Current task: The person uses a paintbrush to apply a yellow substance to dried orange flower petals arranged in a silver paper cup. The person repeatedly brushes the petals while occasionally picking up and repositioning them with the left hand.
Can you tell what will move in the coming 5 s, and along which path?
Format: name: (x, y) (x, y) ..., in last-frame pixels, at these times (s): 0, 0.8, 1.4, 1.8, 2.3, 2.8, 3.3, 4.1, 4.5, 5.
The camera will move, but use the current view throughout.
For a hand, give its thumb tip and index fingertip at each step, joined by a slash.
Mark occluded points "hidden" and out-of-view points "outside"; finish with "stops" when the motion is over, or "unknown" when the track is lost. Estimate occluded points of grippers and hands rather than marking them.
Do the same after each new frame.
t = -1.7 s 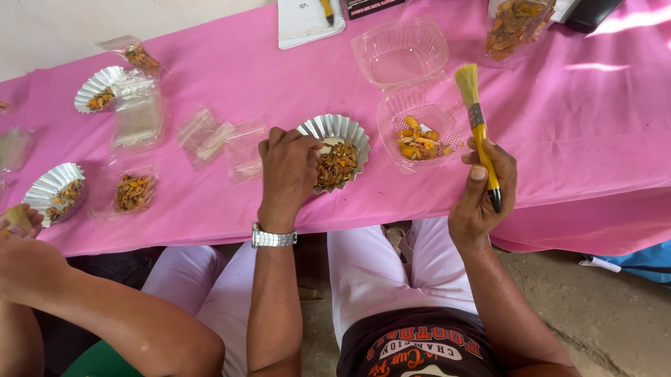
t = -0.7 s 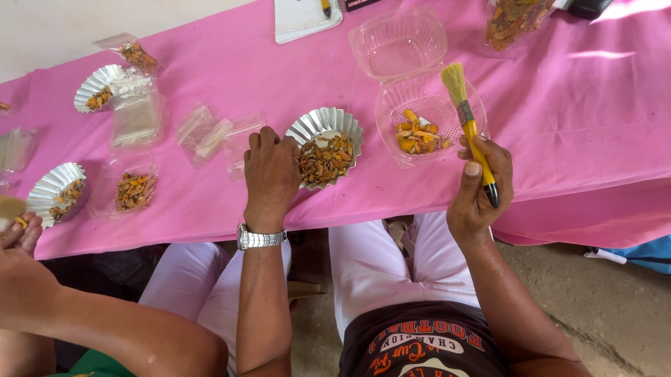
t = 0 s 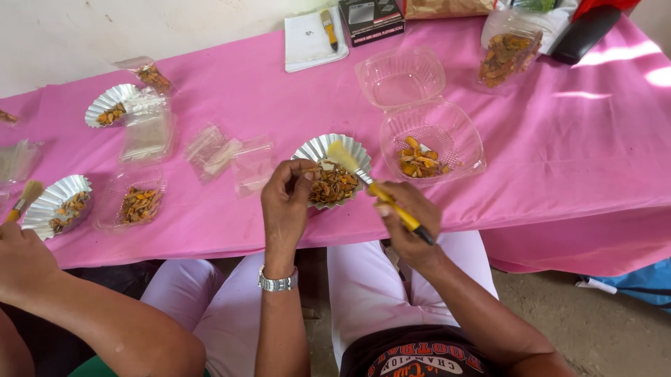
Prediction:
paintbrush with yellow and black handle: (377, 191) (340, 196) (344, 193) (339, 196) (344, 194) (345, 192) (343, 195) (345, 192) (348, 188) (345, 196)
dried orange petal piece: (309, 175) (292, 173) stops
left hand: (308, 173)/(313, 164) (294, 175)/(290, 163) (297, 178)/(293, 166) (297, 177)/(293, 166) (298, 177)/(293, 166) (297, 178)/(294, 167) (296, 178)/(293, 167) (296, 178)/(293, 166) (294, 178)/(292, 167) (288, 177)/(292, 173)
right hand: (381, 205)/(378, 187) (342, 205)/(336, 195) (347, 201)/(342, 189) (344, 200)/(337, 190) (347, 198)/(342, 187) (350, 197)/(344, 186) (349, 201)/(344, 190) (350, 198)/(345, 187) (354, 195)/(348, 182) (350, 201)/(346, 191)

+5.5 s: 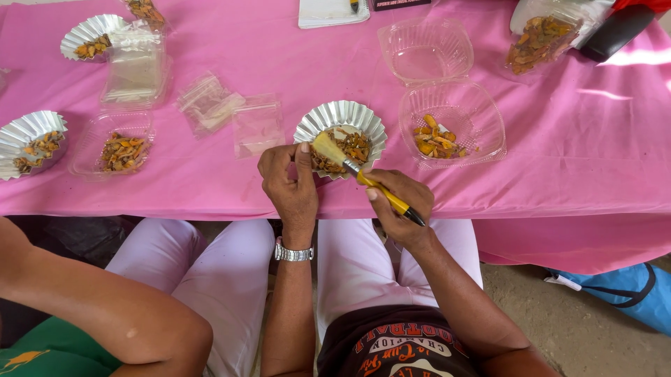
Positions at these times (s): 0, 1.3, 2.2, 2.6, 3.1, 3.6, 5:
paintbrush with yellow and black handle: (365, 178) (370, 172) (511, 159) (508, 160) (502, 160) (395, 180) (387, 178)
left hand: (301, 146)/(308, 155) (297, 144)/(307, 160) (443, 151)/(452, 141) (336, 138)/(343, 132) (335, 144)/(338, 145) (339, 133)/(344, 142) (328, 134)/(334, 136)
right hand: (368, 187)/(364, 175) (376, 180)/(372, 169) (515, 169)/(517, 154) (516, 171)/(516, 156) (512, 170)/(510, 156) (398, 190)/(398, 177) (389, 185)/(388, 173)

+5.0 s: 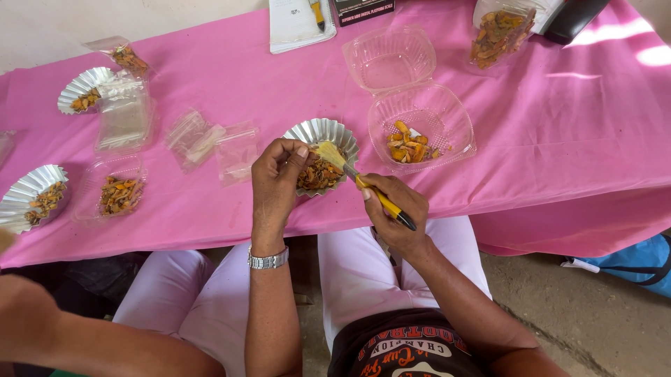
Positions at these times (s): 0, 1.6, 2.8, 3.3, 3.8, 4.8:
paintbrush with yellow and black handle: (363, 183) (365, 175) (377, 175) (375, 176) (375, 176) (370, 176)
left hand: (303, 149)/(309, 149) (341, 255)/(313, 231) unknown
right hand: (366, 190)/(363, 179) (369, 184)/(368, 171) (378, 185)/(376, 172) (377, 185)/(375, 172) (376, 183)/(373, 170) (370, 182)/(366, 170)

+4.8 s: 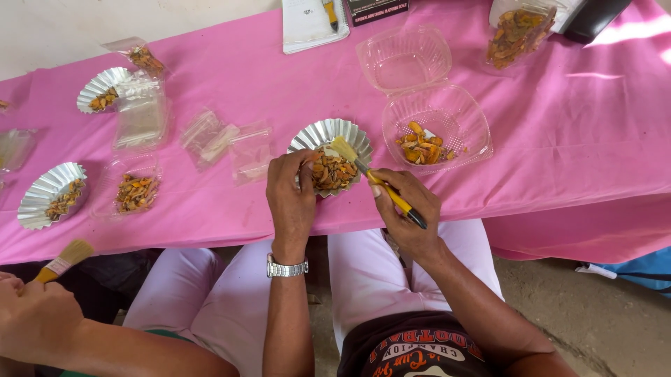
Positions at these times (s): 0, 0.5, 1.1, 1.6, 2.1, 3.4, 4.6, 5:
paintbrush with yellow and black handle: (375, 180) (354, 184) (341, 188) (341, 187) (350, 178) (358, 183) (355, 185) (358, 179)
dried orange petal piece: (317, 159) (302, 159) (298, 163) (302, 162) (304, 154) (311, 156) (306, 158) (306, 151)
left hand: (308, 164)/(313, 152) (295, 165)/(296, 151) (296, 163)/(295, 158) (296, 164)/(297, 162) (295, 163)/(299, 161) stops
right hand: (376, 186)/(372, 174) (357, 192)/(353, 179) (344, 197)/(340, 182) (344, 194)/(339, 181) (353, 185)/(348, 172) (360, 191)/(355, 180) (355, 196)/(356, 182) (361, 188)/(358, 173)

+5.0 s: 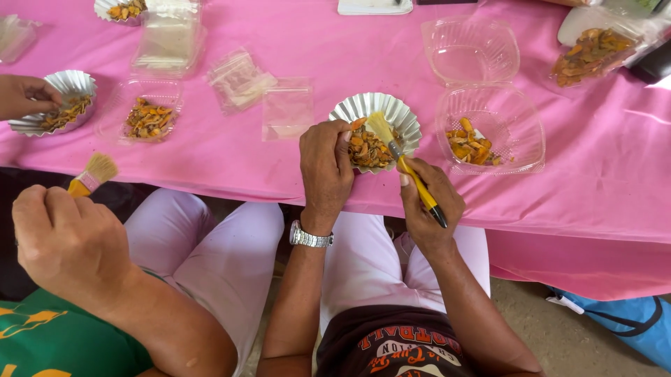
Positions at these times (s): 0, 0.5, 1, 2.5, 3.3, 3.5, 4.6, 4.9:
paintbrush with yellow and black handle: (405, 165) (393, 170) (402, 166) (399, 174) (512, 157) (588, 161) (584, 163) (582, 163)
dried orange petal piece: (356, 124) (356, 124) (355, 126) (355, 132) (410, 110) (480, 116) hidden hidden
left hand: (346, 132)/(350, 129) (344, 131)/(348, 128) (342, 131)/(347, 126) (348, 136)/(354, 130) (398, 114)/(402, 111) (462, 127)/(465, 121) (346, 144)/(356, 145) (346, 148)/(356, 147)
right hand: (405, 176)/(407, 159) (392, 182)/(393, 167) (402, 179)/(405, 162) (402, 187)/(406, 168) (513, 180)/(519, 157) (592, 183)/(600, 162) stops

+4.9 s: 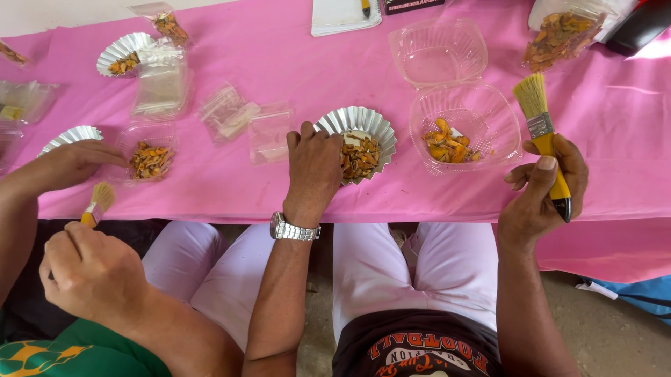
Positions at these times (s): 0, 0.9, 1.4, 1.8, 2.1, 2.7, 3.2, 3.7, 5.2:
paintbrush with yellow and black handle: (544, 145) (418, 173) (368, 177) (363, 178) (365, 180) (363, 181) (373, 173) (366, 181) (375, 179)
dried orange petal piece: hidden (344, 143) (325, 146) stops
left hand: (325, 158)/(334, 157) (338, 148)/(346, 140) (324, 151)/(326, 137) (322, 151)/(324, 135) (321, 151)/(322, 138) (323, 153)/(324, 137) (321, 151)/(323, 135) (325, 153)/(329, 133) (326, 155)/(329, 136)
right hand: (554, 160)/(559, 141) (424, 187)/(425, 169) (371, 187)/(369, 174) (368, 185)/(363, 173) (367, 186)/(363, 174) (367, 187)/(364, 177) (377, 182)/(373, 169) (369, 187)/(365, 176) (377, 188)/(374, 175)

